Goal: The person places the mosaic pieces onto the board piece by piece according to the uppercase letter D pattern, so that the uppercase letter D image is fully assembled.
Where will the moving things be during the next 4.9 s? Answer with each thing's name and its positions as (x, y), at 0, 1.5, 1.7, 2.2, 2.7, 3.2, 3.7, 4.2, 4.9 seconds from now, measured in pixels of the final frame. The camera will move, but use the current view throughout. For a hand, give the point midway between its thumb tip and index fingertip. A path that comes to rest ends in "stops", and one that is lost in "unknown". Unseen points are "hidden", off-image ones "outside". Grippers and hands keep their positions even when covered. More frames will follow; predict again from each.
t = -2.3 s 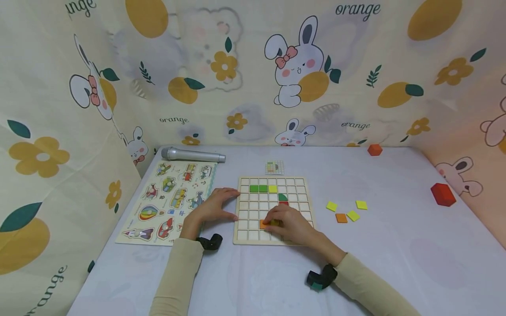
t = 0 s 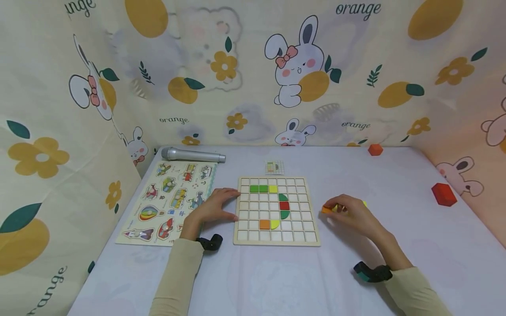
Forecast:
orange square tile: (327, 211) (254, 225) stops
yellow square tile: (332, 206) (332, 206) (332, 206) (332, 206) (332, 206) (332, 206) (318, 199) (273, 204) (254, 215)
right hand: (330, 212) (258, 227) (257, 226) (270, 212) (317, 200) (331, 207) (319, 199) (276, 205) (256, 216)

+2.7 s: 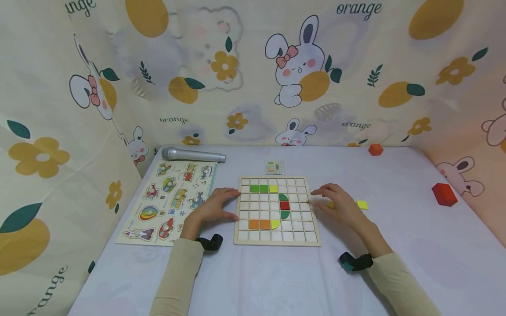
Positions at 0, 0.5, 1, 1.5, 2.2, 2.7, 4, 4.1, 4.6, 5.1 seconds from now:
yellow square tile: (331, 205) (332, 206) (319, 199) (274, 204) (254, 215) stops
right hand: (318, 200) (332, 207) (320, 199) (276, 205) (257, 216) (259, 215) (347, 189) (354, 190) (363, 194) (364, 199)

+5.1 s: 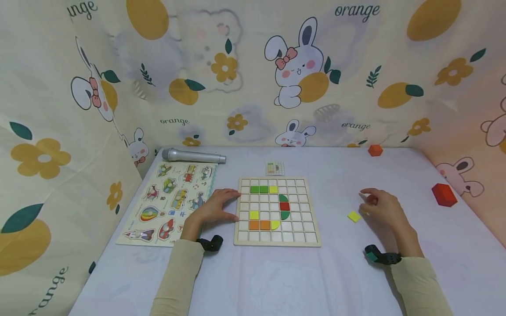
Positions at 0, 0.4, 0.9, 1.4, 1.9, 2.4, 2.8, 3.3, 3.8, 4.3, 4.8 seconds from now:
yellow square tile: (364, 206) (368, 207) (354, 199) (288, 203) (256, 204) stops
right hand: (364, 200) (369, 209) (357, 199) (292, 203) (259, 206) (259, 207) (260, 204) (288, 196) (328, 199) (348, 206) (355, 216)

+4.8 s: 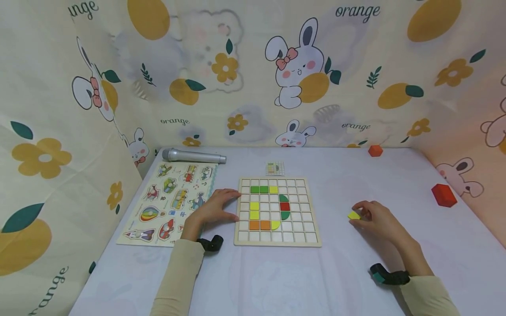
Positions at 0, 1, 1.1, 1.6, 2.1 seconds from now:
yellow square tile: (353, 215) (295, 196) (286, 195) (260, 194) (255, 197)
right hand: (355, 216) (299, 197) (290, 197) (265, 195) (259, 198)

